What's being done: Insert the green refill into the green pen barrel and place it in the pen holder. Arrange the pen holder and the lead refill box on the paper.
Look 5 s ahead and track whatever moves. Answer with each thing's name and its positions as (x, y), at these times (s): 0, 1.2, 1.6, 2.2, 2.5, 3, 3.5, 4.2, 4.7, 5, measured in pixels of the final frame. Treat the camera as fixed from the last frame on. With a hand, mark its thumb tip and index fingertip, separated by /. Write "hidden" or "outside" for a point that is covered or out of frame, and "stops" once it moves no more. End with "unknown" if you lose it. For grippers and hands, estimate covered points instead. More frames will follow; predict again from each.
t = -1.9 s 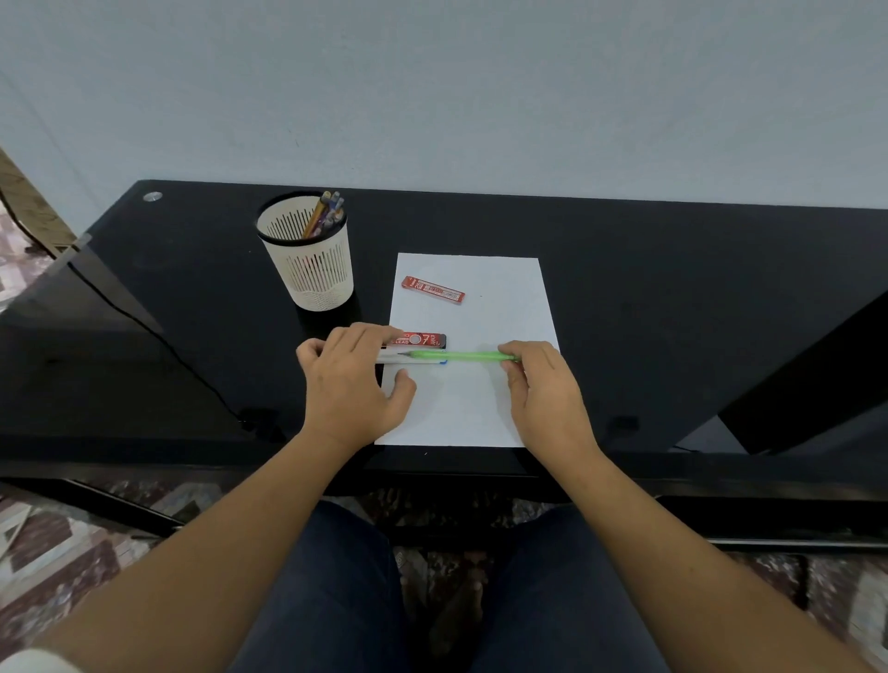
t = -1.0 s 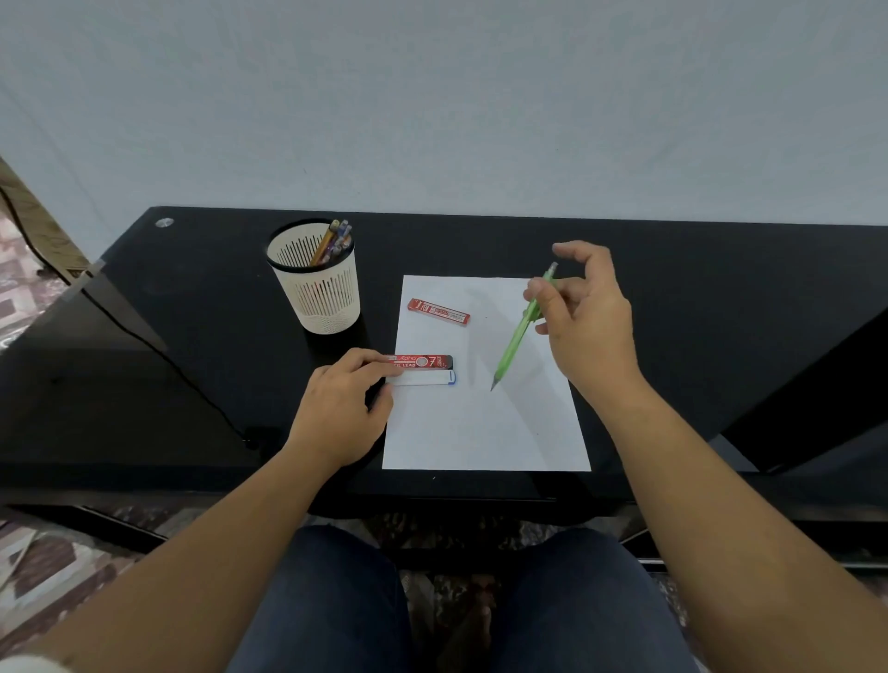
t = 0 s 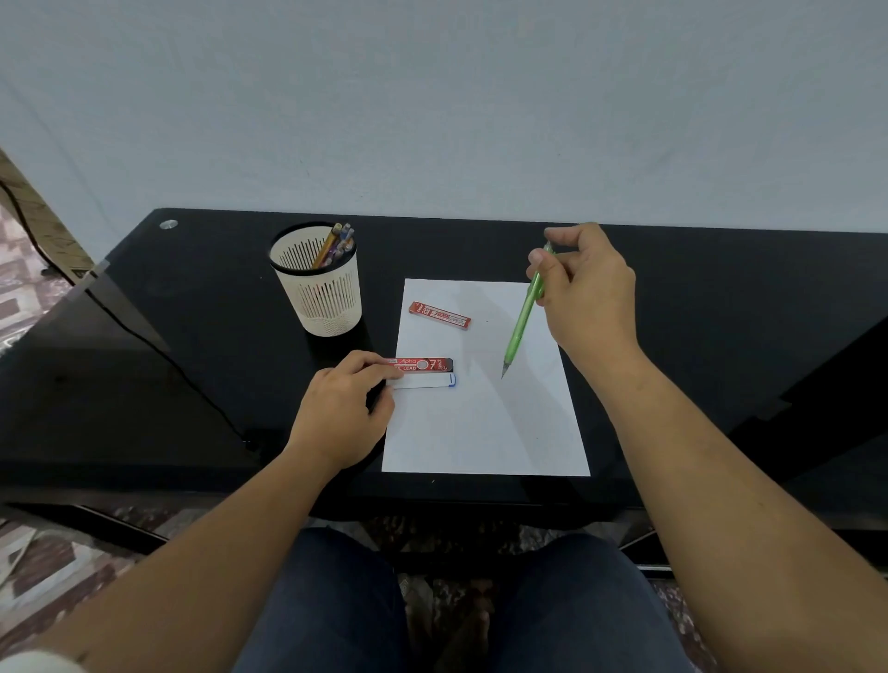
green mechanical pencil: (526, 309) (523, 305) (524, 305) (536, 314) (521, 309) (508, 383) (498, 351) (348, 227) (337, 251) (337, 251)
left hand: (389, 387)/(399, 370) (388, 387)/(398, 370) (387, 387)/(397, 370) (387, 387)/(397, 369) (388, 387)/(397, 369) (390, 389)/(394, 372) (358, 369)/(355, 350) (247, 311)/(239, 289) (274, 294)/(263, 261) (294, 315)/(278, 289)
right hand: (538, 250)/(545, 232) (537, 243)/(548, 222) (539, 241)/(549, 224) (551, 255)/(558, 233) (545, 330)/(559, 322) (535, 389)/(532, 379) (526, 361)/(516, 346) (353, 204)/(353, 197) (364, 225)/(358, 203) (402, 291)/(395, 280)

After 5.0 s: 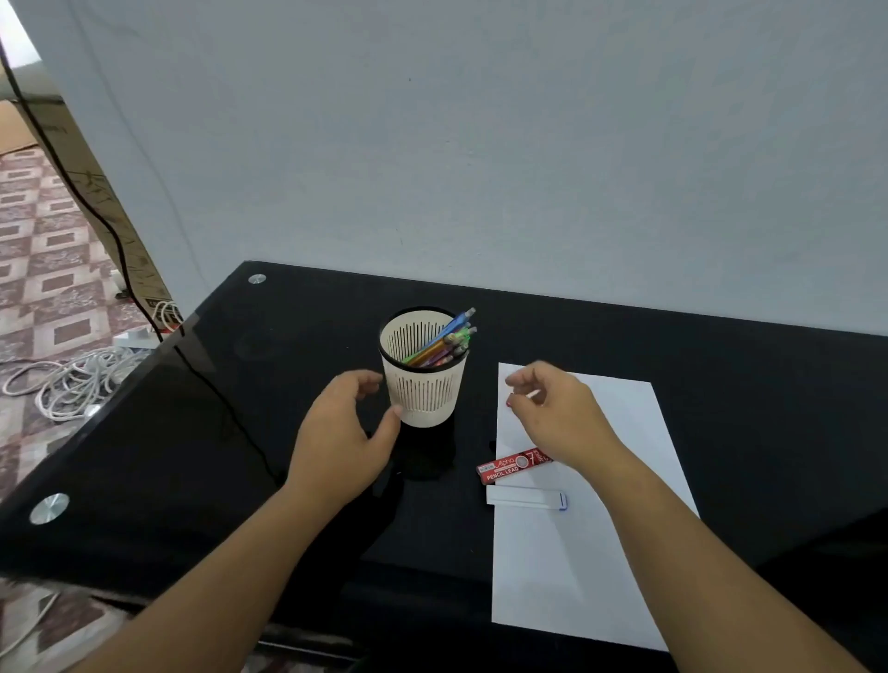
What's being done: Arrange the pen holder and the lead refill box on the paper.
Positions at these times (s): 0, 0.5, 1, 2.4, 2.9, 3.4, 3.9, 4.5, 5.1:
large red lead refill box: (513, 463) (519, 462) (526, 490) (545, 411) (556, 488) (554, 525) (547, 525) stops
white lead refill box with blue end: (527, 498) (527, 498) hidden (543, 421) (554, 500) hidden hidden hidden hidden
white pen holder with black rim: (425, 368) (425, 368) (425, 368) (425, 368) (425, 368) (425, 368) (425, 368) (423, 369) (534, 386)
left hand: (396, 408)/(380, 377) (509, 466)/(503, 443) (517, 493)/(512, 474) (535, 408)/(539, 391) (543, 486)/(541, 461) (544, 531)/(535, 491) (450, 475)/(431, 426) (395, 396)/(383, 344) (511, 401)/(497, 352)
right hand: (512, 390)/(505, 377) (545, 452)/(536, 436) (553, 487)/(546, 470) (562, 418)/(565, 415) (578, 499)/(575, 487) (577, 545)/(572, 505) (507, 453)/(512, 409) (445, 380)/(451, 333) (561, 401)/(567, 353)

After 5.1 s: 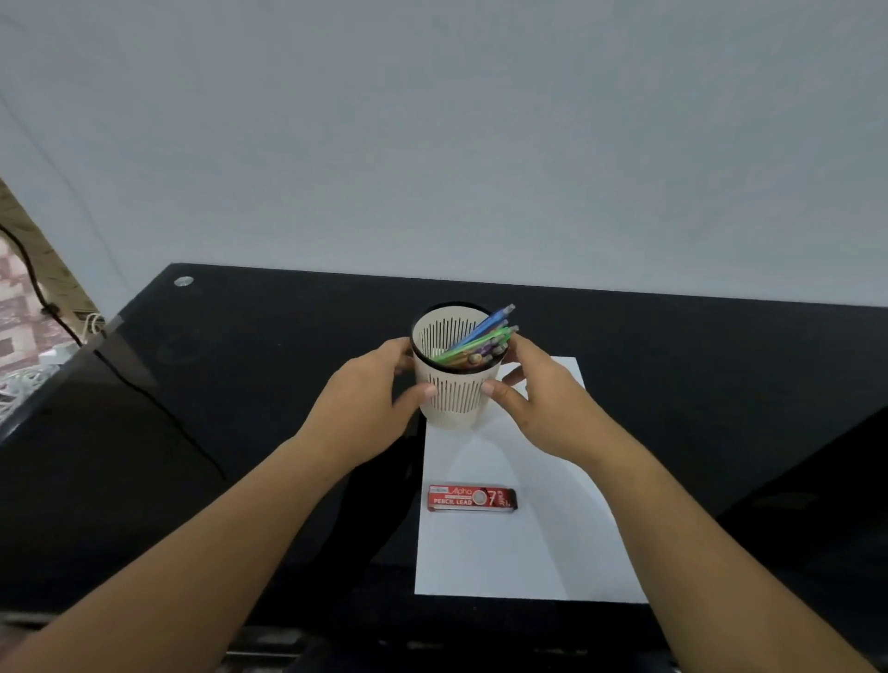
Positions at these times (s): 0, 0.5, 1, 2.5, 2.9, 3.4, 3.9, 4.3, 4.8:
large red lead refill box: (472, 497) (472, 497) (480, 510) (481, 567) (481, 567) (481, 567) (481, 574) (482, 521) (463, 359)
white lead refill box with blue end: hidden hidden hidden (480, 499) (480, 497) (485, 537) (482, 562) (480, 511) (460, 347)
white pen holder with black rim: (457, 366) (513, 403) stops
left hand: (432, 383)/(419, 337) (493, 420)/(473, 370) (484, 498)/(466, 450) (474, 503)/(477, 468) (476, 502)/(476, 463) (473, 532)/(478, 501) (470, 561)/(478, 523) (462, 513)/(468, 485) (432, 350)/(439, 333)
right hand: (479, 378)/(485, 332) (542, 423)/(545, 373) (558, 483)/(549, 447) (507, 511)/(501, 479) (500, 504)/(492, 472) (500, 553)/(502, 528) (497, 580)/(499, 552) (519, 537)/(526, 471) (546, 423)/(559, 361)

